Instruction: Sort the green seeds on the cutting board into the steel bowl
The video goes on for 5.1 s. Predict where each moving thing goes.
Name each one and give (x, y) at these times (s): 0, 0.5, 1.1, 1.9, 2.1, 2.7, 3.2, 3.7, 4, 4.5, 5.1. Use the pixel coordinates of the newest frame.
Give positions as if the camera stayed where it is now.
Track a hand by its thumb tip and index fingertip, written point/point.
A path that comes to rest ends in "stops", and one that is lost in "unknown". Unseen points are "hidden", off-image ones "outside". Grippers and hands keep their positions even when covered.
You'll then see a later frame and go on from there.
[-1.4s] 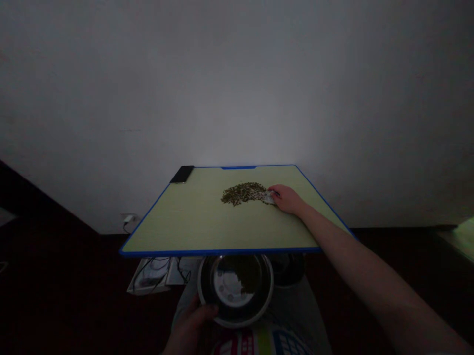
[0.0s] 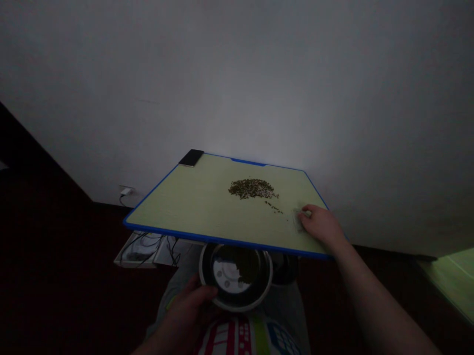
small clear plastic scraper: (300, 217) (281, 214) (274, 208) (276, 206) (276, 205) (277, 207) (278, 207) (276, 204) stops
small batch of green seeds: (273, 207) (272, 207) (268, 206) (264, 205) stops
right hand: (300, 213)/(302, 211) (284, 208)/(286, 211) (276, 202)/(278, 203) (275, 200)/(276, 199) (275, 200)/(275, 198) (276, 202)/(274, 199) (276, 201)/(274, 197) (274, 200)/(271, 196) (272, 199)/(269, 195) stops

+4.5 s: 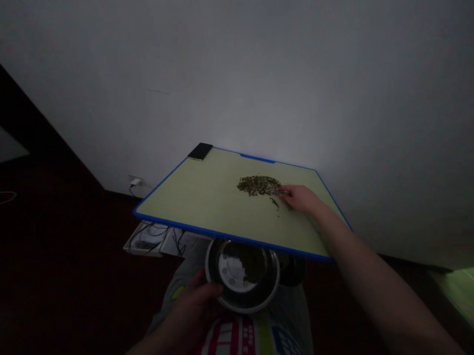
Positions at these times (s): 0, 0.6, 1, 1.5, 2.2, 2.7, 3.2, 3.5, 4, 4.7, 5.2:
small clear plastic scraper: (284, 199) (282, 200) (282, 201) (282, 201) (282, 203) (281, 204) (276, 205) (273, 208) (272, 212) (260, 214) (254, 224)
small batch of green seeds: (275, 202) (275, 202) (275, 202) (275, 202) (275, 202) (275, 202) (271, 206) (266, 209) (265, 215) (259, 220) (256, 230)
right hand: (281, 195)/(278, 191) (281, 197)/(276, 192) (280, 198)/(275, 193) (279, 198)/(274, 193) (280, 199)/(275, 194) (279, 199)/(273, 193) (274, 199)/(269, 193) (270, 203)/(263, 198) (273, 208)/(268, 203) (260, 210)/(252, 205) (252, 221)/(242, 216)

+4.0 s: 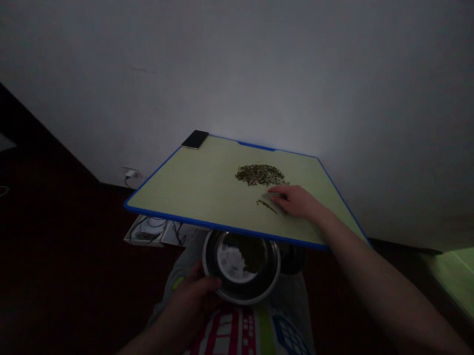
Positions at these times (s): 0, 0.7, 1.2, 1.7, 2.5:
small clear plastic scraper: (273, 201) (259, 204) (254, 214) (249, 222) (245, 237)
small batch of green seeds: (266, 205) (260, 211) (255, 222) (248, 230) hidden
right hand: (273, 198)/(268, 193) (259, 200)/(252, 194) (252, 211)/(241, 206) (248, 220)/(237, 215) (245, 235)/(232, 234)

